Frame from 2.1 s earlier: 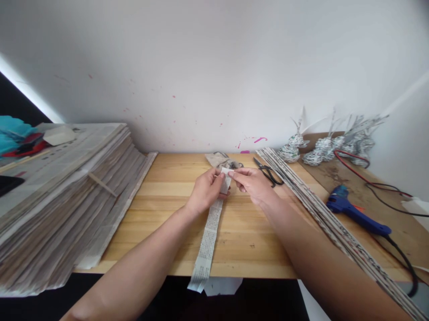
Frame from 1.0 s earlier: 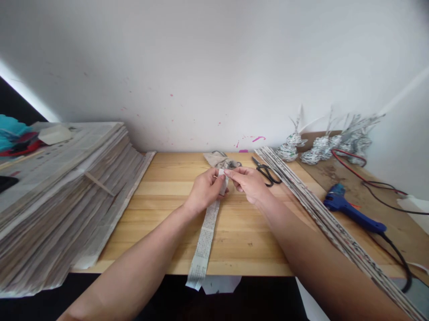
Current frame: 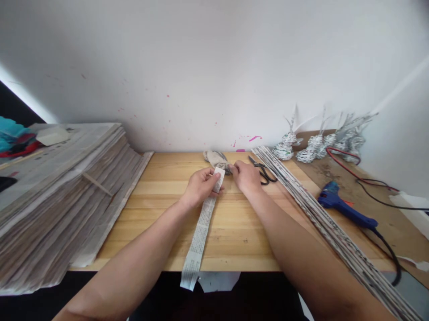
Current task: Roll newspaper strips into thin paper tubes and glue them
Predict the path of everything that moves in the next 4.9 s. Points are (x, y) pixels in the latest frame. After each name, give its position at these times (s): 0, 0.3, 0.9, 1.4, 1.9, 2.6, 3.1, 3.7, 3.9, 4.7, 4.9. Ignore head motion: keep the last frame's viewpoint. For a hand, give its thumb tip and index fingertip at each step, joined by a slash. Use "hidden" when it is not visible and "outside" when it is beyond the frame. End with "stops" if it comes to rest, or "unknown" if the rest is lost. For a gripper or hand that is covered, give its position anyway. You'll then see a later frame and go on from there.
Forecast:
left hand: (224, 173)/(222, 177) (221, 169)/(219, 175) (222, 170)/(220, 176) (221, 170)/(221, 178) (220, 172)/(221, 179) (222, 174)/(224, 180) (219, 170)/(221, 176) (218, 166)/(219, 170) (219, 167)/(220, 170) stops
right hand: (231, 165)/(234, 171) (229, 162)/(230, 170) (221, 170)/(219, 175) (223, 169)/(224, 177) (221, 168)/(222, 175) (220, 168)/(226, 177) (219, 171)/(219, 172) (220, 170)/(222, 175) (220, 170)/(223, 176) (216, 175)/(218, 179) (215, 177)/(221, 181)

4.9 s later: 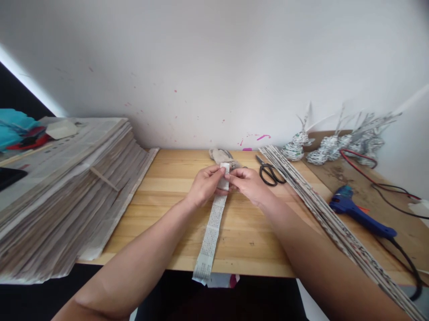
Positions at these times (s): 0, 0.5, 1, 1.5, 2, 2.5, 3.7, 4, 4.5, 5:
left hand: (229, 168)/(231, 169) (228, 168)/(230, 171) (229, 169)/(231, 175) (230, 170)/(231, 175) (231, 171)/(231, 179) (231, 172)/(233, 178) (234, 173)/(232, 181) (235, 173)/(233, 183) (237, 177)/(234, 183) (237, 178)/(234, 182)
right hand: (222, 176)/(228, 181) (224, 175)/(228, 180) (232, 166)/(229, 171) (237, 161)/(235, 170) (229, 170)/(225, 171) (231, 169)/(227, 172) (228, 169)/(231, 175) (227, 168)/(234, 176) (227, 170)/(227, 174) (227, 172)/(225, 174)

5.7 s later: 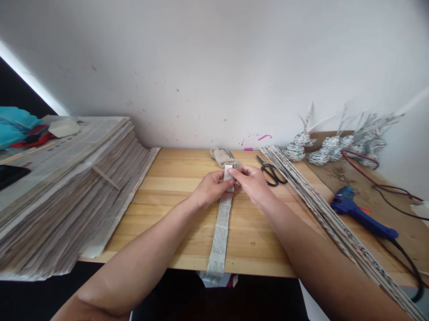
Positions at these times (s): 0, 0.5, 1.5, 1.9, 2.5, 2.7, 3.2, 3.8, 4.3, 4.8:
left hand: (241, 181)/(236, 181) (239, 180)/(237, 181) (240, 179)/(236, 184) (241, 181)/(236, 186) (240, 183)/(236, 183) (241, 183)/(236, 183) (241, 184)/(235, 184) (234, 176)/(232, 175) stops
right hand: (228, 168)/(233, 176) (227, 172)/(226, 174) (229, 168)/(231, 175) (229, 168)/(230, 176) (229, 170)/(228, 177) (229, 172)/(227, 176) (228, 171)/(228, 175) (242, 171)/(240, 169) (240, 164)/(241, 173) (227, 173)/(225, 173)

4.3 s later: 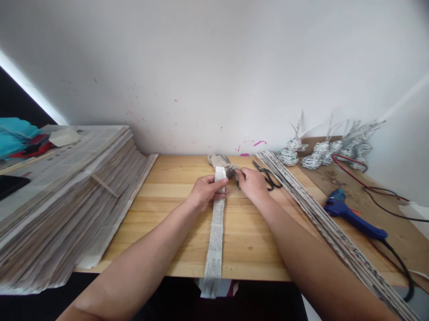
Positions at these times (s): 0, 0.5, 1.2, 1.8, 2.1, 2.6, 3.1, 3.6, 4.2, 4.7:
left hand: (231, 180)/(227, 183) (232, 181)/(226, 185) (233, 184)/(231, 186) (235, 186)/(233, 188) (236, 190)/(233, 187) (232, 180)/(226, 185) stops
right hand: (236, 170)/(238, 179) (224, 179)/(222, 179) (226, 175)/(224, 179) stops

